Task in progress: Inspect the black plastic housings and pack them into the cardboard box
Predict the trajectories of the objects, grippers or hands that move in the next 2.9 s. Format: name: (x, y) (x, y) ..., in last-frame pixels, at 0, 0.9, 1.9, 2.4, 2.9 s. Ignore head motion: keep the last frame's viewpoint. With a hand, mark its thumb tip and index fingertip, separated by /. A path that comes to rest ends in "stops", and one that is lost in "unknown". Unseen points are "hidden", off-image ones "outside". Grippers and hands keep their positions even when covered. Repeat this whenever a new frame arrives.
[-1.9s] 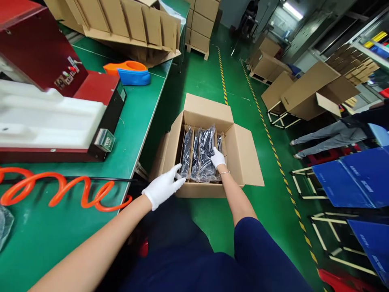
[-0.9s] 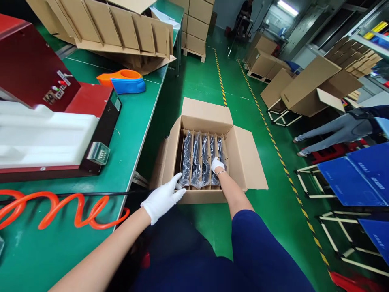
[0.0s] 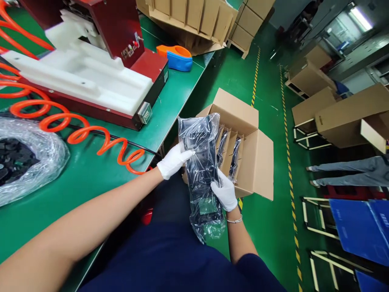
black housing in clear bag: (202, 172) (201, 160) (226, 156) (234, 154) (229, 155)
left hand: (197, 151)/(199, 142) (201, 157)/(200, 144) (200, 159)/(194, 146) (200, 163)/(196, 149) (201, 164)/(196, 150)

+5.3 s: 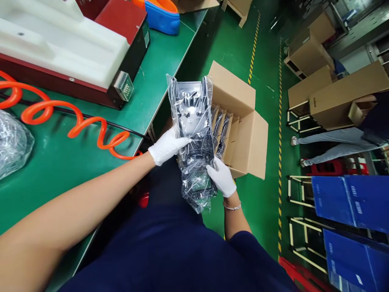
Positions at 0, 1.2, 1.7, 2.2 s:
black housing in clear bag: (194, 142) (226, 138) (235, 142) (236, 144)
right hand: (206, 167)/(204, 153) (233, 157)/(233, 148) (236, 147)/(239, 146) (221, 157)/(222, 157)

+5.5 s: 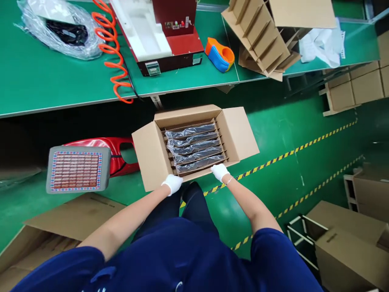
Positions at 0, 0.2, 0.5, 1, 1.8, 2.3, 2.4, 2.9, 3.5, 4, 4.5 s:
open cardboard box: (193, 148) (190, 152) (189, 159) (184, 153) stops
right hand: (213, 173)/(213, 173) (209, 176)/(209, 174) (208, 186)/(208, 185) (197, 155)/(198, 158) (208, 149)/(204, 149) (208, 147)/(203, 146) (208, 147)/(203, 146) (210, 151)/(206, 153) (210, 154)/(207, 154) (211, 156)/(208, 156) (214, 155)/(208, 156)

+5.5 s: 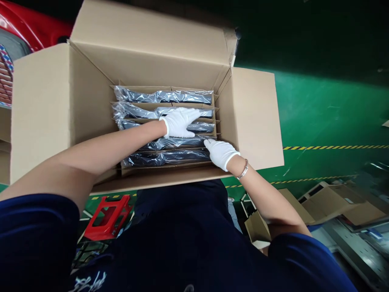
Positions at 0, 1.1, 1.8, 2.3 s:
left hand: (193, 136)/(200, 117) (193, 153)/(204, 134) (192, 153)/(207, 147) (190, 156)/(206, 149)
right hand: (213, 150)/(204, 143) (200, 174)/(206, 168) (205, 179)/(206, 174) (205, 178)/(207, 174)

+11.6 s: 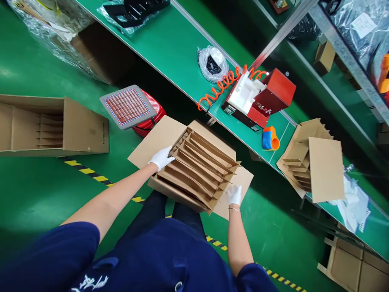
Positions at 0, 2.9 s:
slotted cardboard divider: (199, 166) (165, 89)
bare black plastic housing: (135, 10) outside
right hand: (240, 186)/(234, 181) (143, 29)/(149, 33)

